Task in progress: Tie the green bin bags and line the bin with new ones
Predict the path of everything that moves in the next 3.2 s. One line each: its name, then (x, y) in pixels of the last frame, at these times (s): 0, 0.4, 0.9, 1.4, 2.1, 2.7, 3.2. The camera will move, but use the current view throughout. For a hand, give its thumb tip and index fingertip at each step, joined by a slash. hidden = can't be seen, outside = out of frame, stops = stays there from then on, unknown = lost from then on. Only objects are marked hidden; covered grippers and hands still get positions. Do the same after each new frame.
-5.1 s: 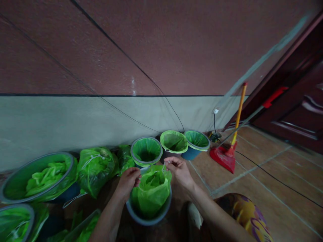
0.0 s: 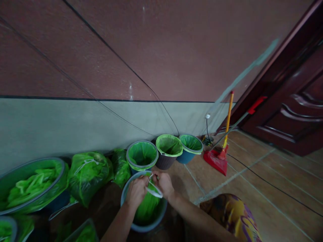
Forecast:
green bin bag with white drawstring: (147, 204) (147, 199) (147, 196) (148, 202) stops
left hand: (147, 181)/(149, 186) (141, 184)/(142, 190) (142, 176)/(142, 180) (153, 183)/(150, 185) (149, 180)/(147, 180) (147, 183)/(149, 182) (148, 182)/(148, 184)
right hand: (153, 178)/(150, 180) (160, 176)/(158, 178) (154, 173)/(154, 172) (151, 173)/(151, 172) (152, 184)/(148, 183) (151, 181)/(145, 182) (150, 184)/(149, 185)

